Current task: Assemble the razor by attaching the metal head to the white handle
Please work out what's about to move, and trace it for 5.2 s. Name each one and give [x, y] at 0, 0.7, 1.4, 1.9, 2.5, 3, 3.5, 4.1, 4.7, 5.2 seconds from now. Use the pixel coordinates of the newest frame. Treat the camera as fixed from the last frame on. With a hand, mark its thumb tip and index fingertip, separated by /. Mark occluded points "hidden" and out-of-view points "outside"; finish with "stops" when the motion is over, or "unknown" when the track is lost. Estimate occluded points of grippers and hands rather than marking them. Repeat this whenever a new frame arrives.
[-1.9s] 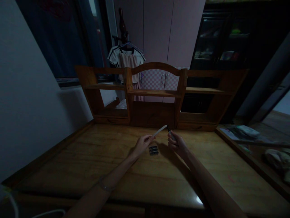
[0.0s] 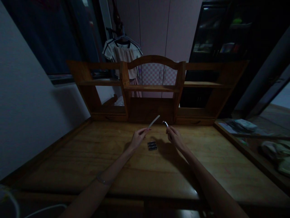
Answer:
left hand: [149, 130]/[150, 130] [150, 131]/[152, 132] [151, 131]/[153, 133] [150, 131]/[153, 133] [149, 131]/[152, 134] [150, 132]/[152, 135] [149, 131]/[151, 134] [150, 131]/[152, 134] stops

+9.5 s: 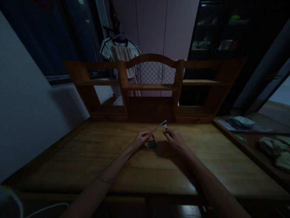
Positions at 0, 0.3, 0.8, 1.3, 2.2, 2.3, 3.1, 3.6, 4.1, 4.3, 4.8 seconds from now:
black and silver razor: [167, 130] [166, 130] [167, 130] [170, 128] [169, 128] [168, 129] [173, 125] [168, 127] stops
right hand: [164, 131]/[167, 138] [164, 132]/[166, 138] [165, 131]/[165, 134] [167, 129]/[167, 134] [167, 130]/[169, 135] [166, 130]/[168, 135] [170, 127]/[173, 133] [166, 131]/[169, 136] stops

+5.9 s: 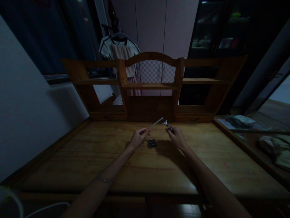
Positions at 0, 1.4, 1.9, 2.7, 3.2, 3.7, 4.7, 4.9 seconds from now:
left hand: [150, 131]/[150, 135] [150, 130]/[151, 130] [147, 128]/[150, 127] [150, 131]/[154, 124] [150, 131]/[153, 124] [151, 131]/[153, 124] [152, 133]/[155, 126] [152, 133]/[155, 126]

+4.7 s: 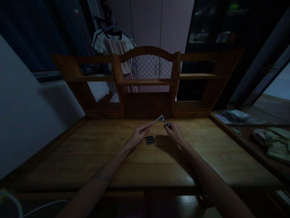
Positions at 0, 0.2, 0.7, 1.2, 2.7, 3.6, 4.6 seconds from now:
right hand: [166, 126]/[167, 130] [166, 126]/[166, 130] [166, 126]/[167, 129] [166, 126]/[167, 128] [166, 123]/[169, 129] [165, 125]/[167, 130] [165, 125]/[164, 124]

